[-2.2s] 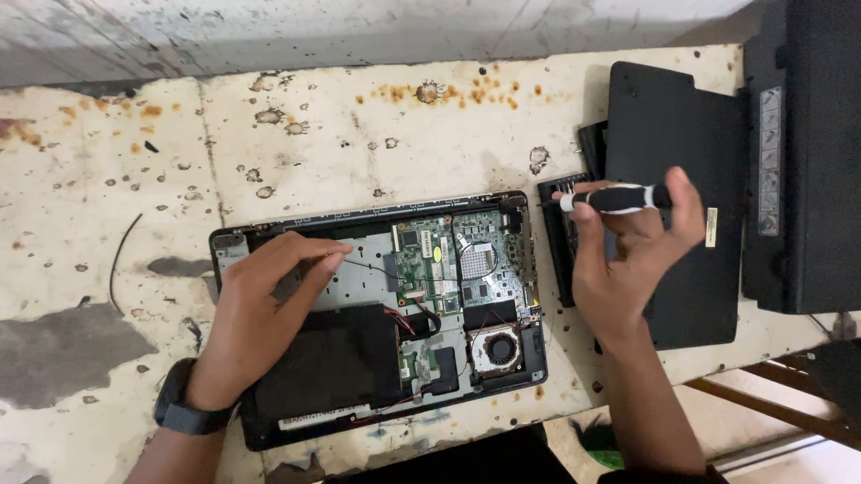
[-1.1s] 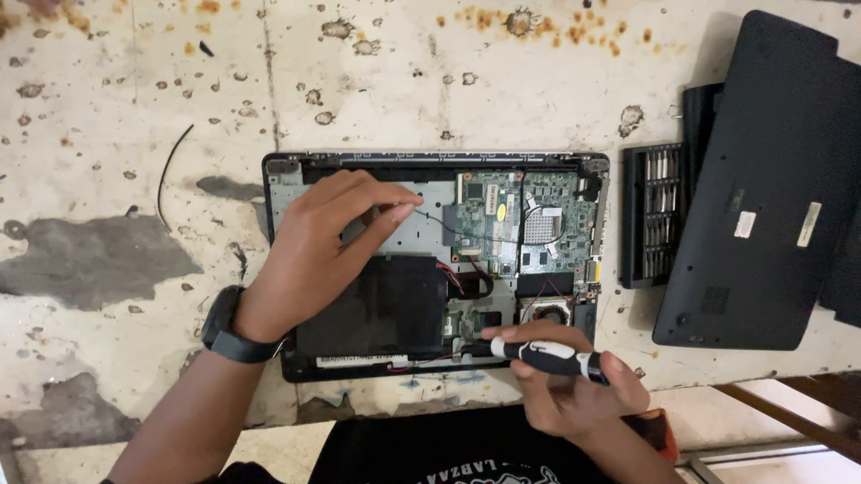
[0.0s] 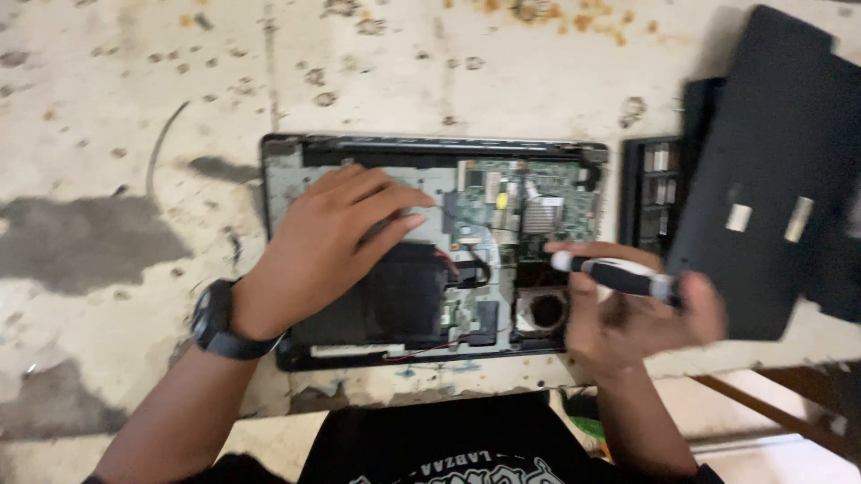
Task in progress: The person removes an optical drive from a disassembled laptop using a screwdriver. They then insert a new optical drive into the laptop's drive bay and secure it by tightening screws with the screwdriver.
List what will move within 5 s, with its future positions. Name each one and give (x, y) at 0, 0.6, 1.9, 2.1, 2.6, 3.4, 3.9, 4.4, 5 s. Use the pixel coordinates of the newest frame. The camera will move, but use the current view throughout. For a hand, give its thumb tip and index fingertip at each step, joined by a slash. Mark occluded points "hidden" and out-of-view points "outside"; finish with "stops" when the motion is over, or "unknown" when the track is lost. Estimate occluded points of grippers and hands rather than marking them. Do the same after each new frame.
black and white screwdriver: (613, 274) (734, 166) (696, 156) (687, 158) (687, 155) (696, 149) (694, 154) (692, 155) (737, 166)
right hand: (586, 275)/(684, 286) (707, 165)/(833, 156) (653, 160)/(759, 139) (622, 167)/(758, 141) (631, 161)/(756, 135) (646, 160)/(772, 126) (644, 159)/(767, 135) (642, 163)/(758, 134) (695, 166)/(846, 157)

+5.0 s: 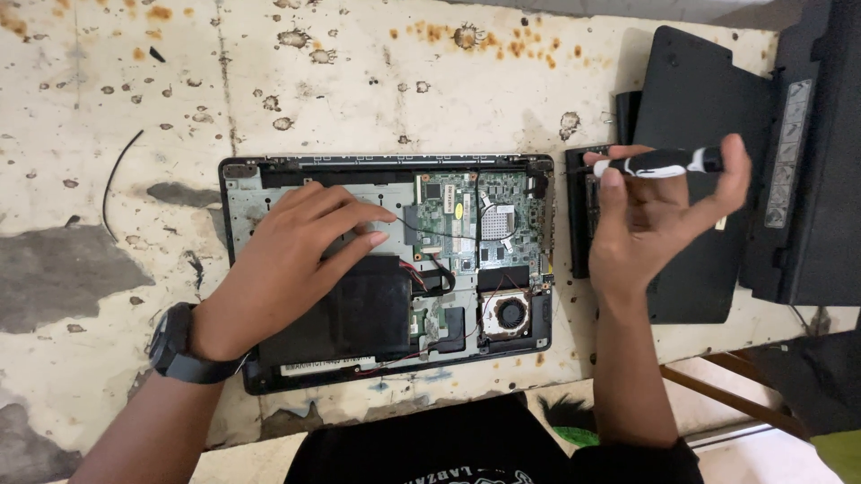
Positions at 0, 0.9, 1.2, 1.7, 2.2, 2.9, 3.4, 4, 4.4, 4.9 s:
black and white screwdriver: (651, 163) (551, 355) (547, 357) (560, 330) (558, 318) (556, 316) (521, 381) (516, 384) stops
right hand: (619, 166)/(730, 149) (525, 346)/(599, 366) (522, 346)/(591, 363) (532, 326)/(614, 316) (527, 314)/(602, 297) (523, 310)/(601, 296) (488, 379)/(550, 420) (487, 388)/(544, 425) (510, 376)/(553, 422) (500, 368)/(545, 432)

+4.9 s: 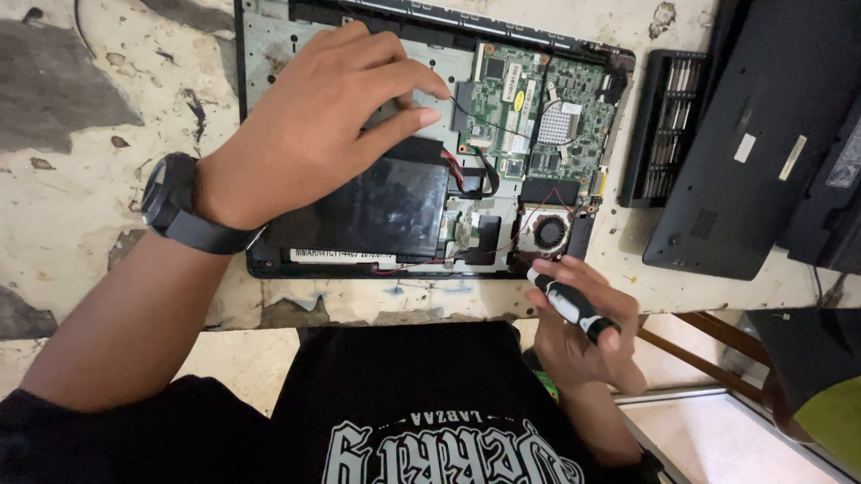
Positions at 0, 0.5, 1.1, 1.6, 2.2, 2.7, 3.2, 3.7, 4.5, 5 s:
black and white screwdriver: (568, 302) (570, 294) (564, 290) (562, 290) (564, 287) (564, 287) (571, 288) (672, 296) (645, 270) (619, 231)
left hand: (429, 115)/(440, 95) (429, 118)/(441, 94) (427, 116)/(440, 93) (428, 120)/(442, 96) (428, 118)/(441, 95) (430, 115)/(441, 95) (431, 118)/(446, 95) (477, 107)/(496, 97) (675, 401)/(763, 421) (232, 248)/(228, 240)
right hand: (539, 283)/(612, 343) (540, 284)/(624, 331) (552, 283)/(617, 317) (546, 308)/(601, 321) (558, 276)/(611, 316) (548, 276)/(614, 320) (561, 279)/(627, 312) (672, 301)/(726, 305) (632, 281)/(687, 274) (621, 247)/(642, 229)

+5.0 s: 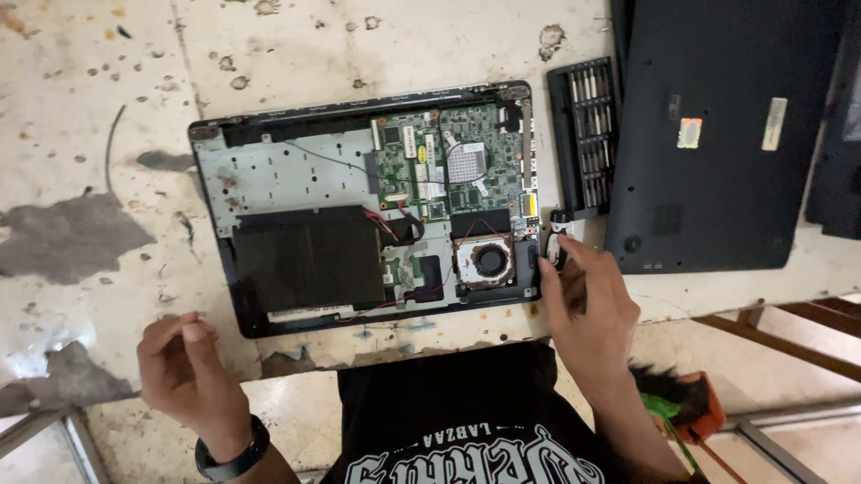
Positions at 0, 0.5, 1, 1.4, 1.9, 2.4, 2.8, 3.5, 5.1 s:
black laptop bottom cover: (720, 114) (720, 114) (720, 114) (720, 114) (720, 114) (720, 114) (720, 114) (720, 114) outside
left hand: (191, 324)/(195, 318) (185, 316)/(188, 312) (191, 313)/(195, 309) (187, 316)/(192, 311) (186, 314)/(190, 308) (187, 317)/(188, 309) (184, 321)/(189, 314) (179, 325)/(186, 315) (161, 323)/(168, 316)
right hand: (548, 266)/(562, 244) (585, 305)/(590, 296) (590, 310)/(594, 298) (585, 323)/(598, 329) (591, 321)/(593, 307) (600, 320)/(615, 332) (591, 315)/(584, 301) (589, 322)/(600, 320) outside

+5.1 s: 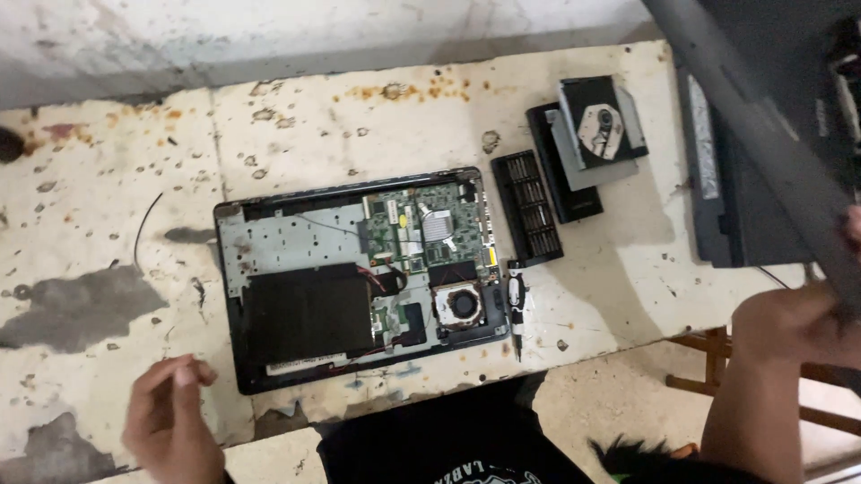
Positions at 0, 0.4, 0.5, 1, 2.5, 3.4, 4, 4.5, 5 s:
black laptop bottom cover: (774, 134) (805, 159) (810, 158) (799, 180) (612, 214) (572, 208) stops
slim optical drive: (600, 124) (600, 124) (600, 124) (597, 114) (124, 326) (350, 323) (366, 299) (424, 322) (460, 262)
grey metal drive cover plate: (581, 171) (581, 171) (581, 171) (590, 168) (173, 400) (355, 394) (366, 369) (376, 324) (335, 308)
left hand: (180, 363)/(185, 359) (511, 241)/(525, 206) (572, 193)/(574, 146) (591, 147)/(546, 88) (108, 367)/(79, 326) (316, 349)/(325, 311) (334, 335)/(340, 290) (382, 343)/(368, 288) (310, 323)/(269, 286)
right hand: (833, 286)/(837, 278) outside/(837, 373) outside outside (632, 345)/(620, 323) outside (489, 312)/(481, 255) (448, 292)/(455, 267) (504, 256)/(494, 237)

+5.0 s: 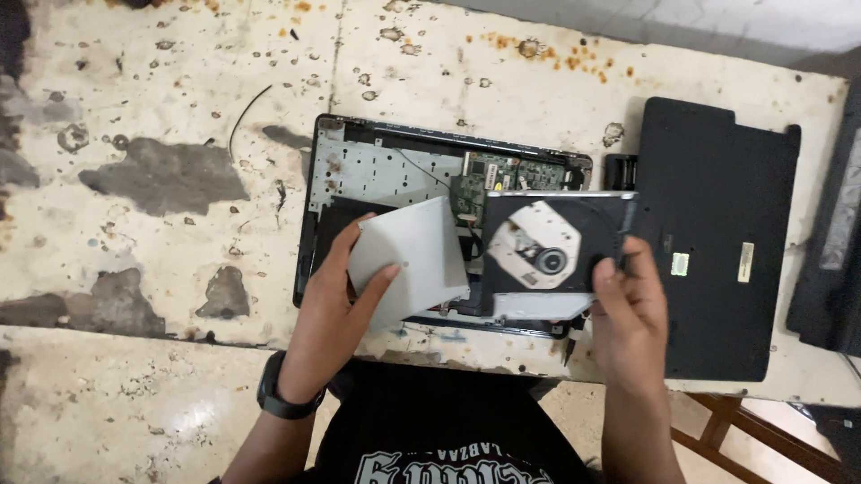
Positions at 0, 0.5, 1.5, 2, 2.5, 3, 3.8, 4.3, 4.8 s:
slim optical drive: (556, 255) (543, 290) (537, 315) (517, 306) (516, 306) (531, 307) (523, 311) stops
left hand: (396, 269)/(362, 218) (396, 297)/(385, 234) (463, 331)/(485, 308) (481, 313)/(491, 283) (478, 313)/(490, 282) (488, 341)/(512, 293) (485, 328)/(471, 300) (479, 312)/(468, 324) (459, 297)/(436, 328)
right hand: (611, 265)/(604, 242) (597, 313)/(609, 278) (593, 351)/(612, 314) (565, 317)/(555, 287) (567, 320)/(557, 280) (569, 299)/(550, 262) (570, 322)/(561, 279) (565, 328)/(554, 296) (567, 319)/(559, 298)

